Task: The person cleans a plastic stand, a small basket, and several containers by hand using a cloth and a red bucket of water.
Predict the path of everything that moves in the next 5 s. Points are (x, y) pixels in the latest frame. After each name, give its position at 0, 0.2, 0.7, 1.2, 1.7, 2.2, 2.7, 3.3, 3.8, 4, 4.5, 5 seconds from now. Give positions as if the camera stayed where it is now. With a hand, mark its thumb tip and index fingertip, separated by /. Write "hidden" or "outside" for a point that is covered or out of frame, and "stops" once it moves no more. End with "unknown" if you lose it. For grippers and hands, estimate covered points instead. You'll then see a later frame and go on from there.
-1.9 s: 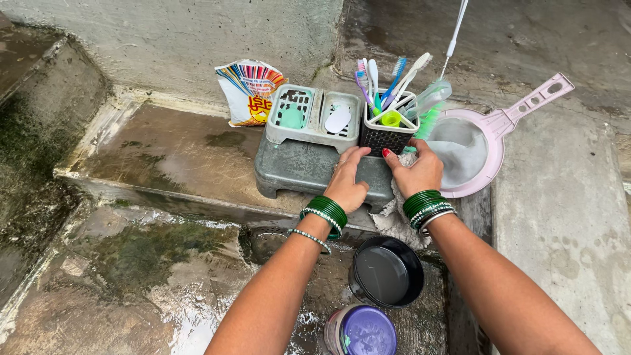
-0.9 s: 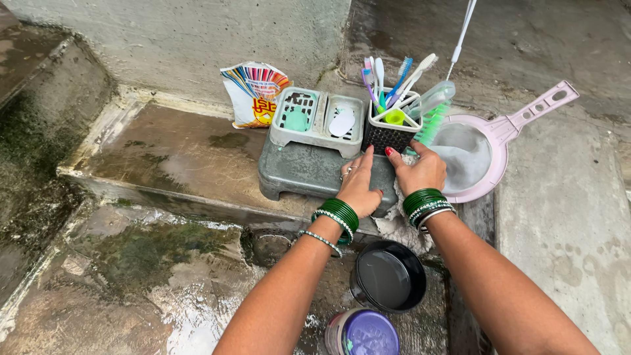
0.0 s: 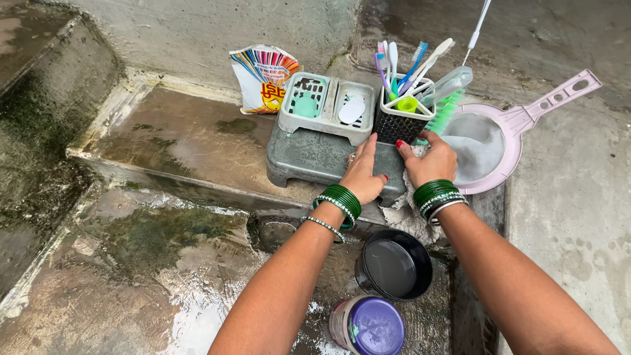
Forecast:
Bournvita jar with purple lid: (366, 325) (366, 325) (366, 325) (366, 325) (368, 317) (275, 239) (209, 223) (234, 225) (219, 212) (229, 232) (224, 214) (215, 219)
grey-white cleaning cloth: (406, 209) (407, 202) (423, 195) (507, 270) outside (315, 287) (221, 264) (265, 239) (237, 227) (238, 228) (245, 280) (227, 261)
left hand: (383, 179)/(372, 133) (379, 178)/(375, 136) (369, 201)/(375, 165) (372, 291)/(385, 234) outside/(361, 296) (288, 263)/(255, 216) (191, 217)/(169, 185) (194, 209)/(208, 178) (206, 206)/(209, 194) (207, 223)/(218, 201) (217, 240)/(189, 192) (220, 250)/(186, 193)
right hand: (400, 145)/(422, 135) (404, 149)/(422, 152) (428, 141)/(440, 149) (530, 219)/(543, 223) (491, 309)/(496, 310) (313, 264)/(317, 221) (209, 288)/(213, 231) (261, 198)/(246, 187) (212, 258)/(231, 206) (251, 201)/(255, 166) (251, 237)/(243, 226) (232, 242)/(242, 222)

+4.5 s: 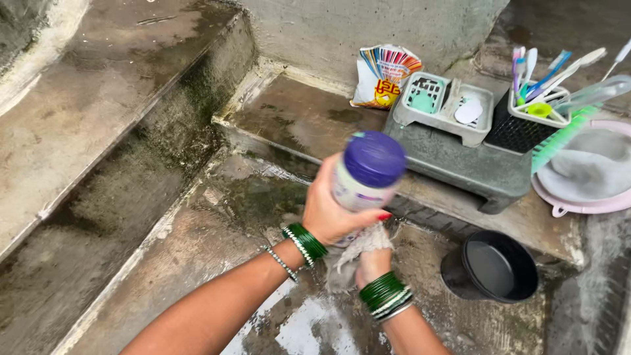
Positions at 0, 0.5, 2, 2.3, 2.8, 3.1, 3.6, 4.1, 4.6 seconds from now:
Bournvita jar with purple lid: (363, 184) (344, 189) (348, 208) (345, 208) (341, 203) (352, 200) (345, 195) (350, 198) (337, 193)
grey-white cleaning cloth: (357, 250) (383, 220) (405, 209) (389, 243) (389, 226) (409, 213) (379, 205) (371, 200) (362, 202)
left hand: (376, 200)/(351, 157) (354, 215)/(339, 159) (352, 237)/(359, 181) (355, 235)/(354, 178) (348, 232)/(350, 179) (362, 230)/(350, 175) (358, 222)/(340, 175) (360, 212)/(343, 166) (352, 187)/(336, 169)
right hand: (369, 212)/(359, 202) (391, 204)/(402, 189) (398, 181)/(399, 180) (394, 190)/(396, 190) (390, 194)/(389, 189) (412, 183)/(410, 180) (381, 187)/(383, 182) (379, 185)/(387, 168) (360, 196)/(364, 189)

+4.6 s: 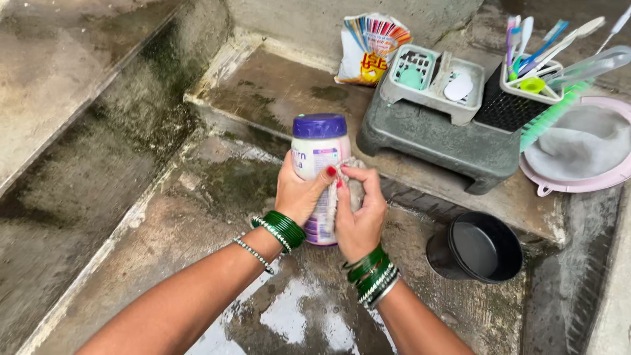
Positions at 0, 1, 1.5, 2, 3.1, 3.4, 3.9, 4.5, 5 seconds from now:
Bournvita jar with purple lid: (321, 177) (333, 190) (320, 141) (309, 138) (327, 170) (307, 146) (315, 154) (328, 162) (313, 146)
grey-white cleaning cloth: (347, 187) (354, 164) (339, 169) (332, 177) (354, 171) (321, 185) (332, 165) (351, 170) (328, 199)
left hand: (338, 172)/(321, 152) (342, 174)/(333, 159) (326, 132)/(317, 123) (317, 126)/(307, 121) (327, 147)/(325, 140) (309, 131)/(308, 126) (309, 129)/(316, 126) (330, 142)/(331, 137) (317, 134)/(305, 133)
right hand: (346, 181)/(350, 174) (364, 144)/(357, 117) (338, 171)/(344, 125) (333, 191)/(336, 147) (351, 126)/(360, 85) (320, 208)/(328, 158) (327, 143)/(342, 92) (338, 156)/(362, 109) (321, 194)/(347, 150)

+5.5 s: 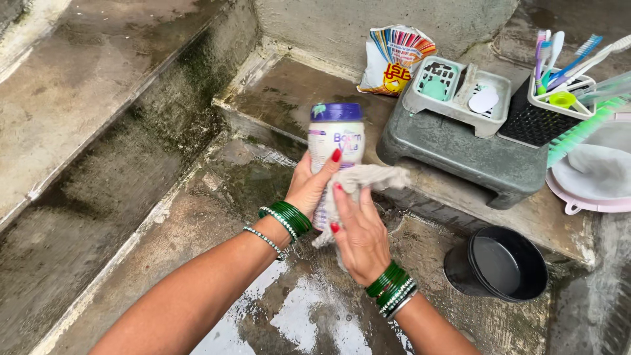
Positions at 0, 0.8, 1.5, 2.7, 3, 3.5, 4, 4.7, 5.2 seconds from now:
Bournvita jar with purple lid: (335, 163) (324, 152) (333, 147) (314, 134) (351, 165) (349, 127) (367, 89) (387, 70) (391, 61)
grey-white cleaning cloth: (355, 192) (347, 178) (364, 221) (355, 183) (368, 222) (359, 221) (370, 220) (379, 222) (381, 220)
left hand: (340, 156)/(341, 145) (329, 151)/(322, 138) (330, 135)/(331, 126) (340, 146)/(304, 131) (359, 178)/(347, 145) (369, 145)/(336, 112) (383, 114)/(349, 75) (388, 118)/(346, 86) (401, 87)/(367, 47)
right hand: (342, 221)/(349, 176) (332, 201)/(346, 153) (385, 175)/(358, 165) (353, 186)/(361, 155) (373, 159)/(363, 163) (387, 168)/(358, 168) (390, 178)/(381, 178) (411, 178)/(401, 174) (411, 180)/(400, 177)

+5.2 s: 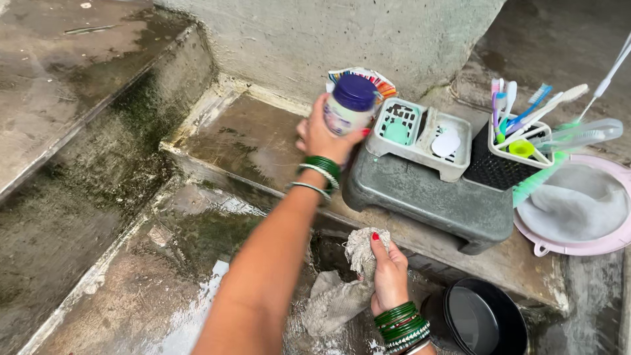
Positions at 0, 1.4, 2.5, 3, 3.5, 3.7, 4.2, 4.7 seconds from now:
grey-white cleaning cloth: (345, 283) (358, 254) (250, 170) (298, 195) (335, 199) (333, 199) (337, 196) (333, 191)
left hand: (360, 137)/(323, 97) (337, 174)/(334, 168) (232, 151)/(249, 151) (319, 178)/(305, 165) (354, 184)/(338, 165) (352, 183)/(335, 161) (355, 184)/(339, 164) (353, 178)/(335, 162)
right hand: (375, 238)/(364, 233) (398, 199)/(380, 193) (329, 134)/(379, 87) (400, 211)/(418, 181) (499, 218)/(502, 212) (494, 216)/(503, 208) (498, 217)/(504, 210) (469, 207)/(475, 195)

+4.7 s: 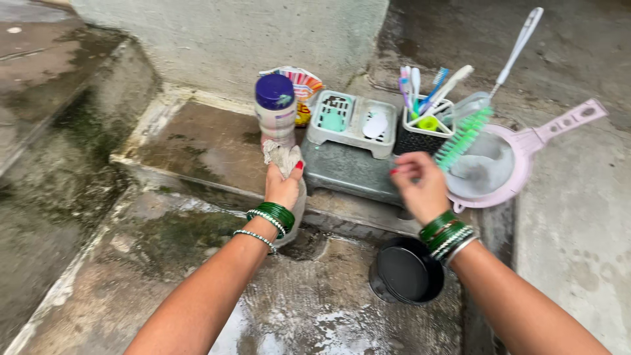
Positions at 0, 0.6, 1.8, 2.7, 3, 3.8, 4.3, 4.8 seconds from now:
Bournvita jar with purple lid: (276, 111) (276, 111) (276, 111) (276, 111) (276, 111) (285, 102) stops
grey-white cleaning cloth: (286, 179) (259, 176) (262, 171) (269, 168) stops
colourful detergent packet: (300, 94) (300, 94) (272, 89) (255, 89) (247, 85) stops
left hand: (301, 166)/(285, 154) (261, 148)/(249, 138) (281, 155)/(258, 158) (284, 157)/(266, 154) stops
right hand: (398, 175)/(401, 164) (276, 115)/(298, 78) (287, 74)/(286, 70) (267, 65)/(261, 57) (266, 87)/(274, 33) (271, 107)/(302, 37) (267, 115)/(297, 44) (269, 118)/(297, 47)

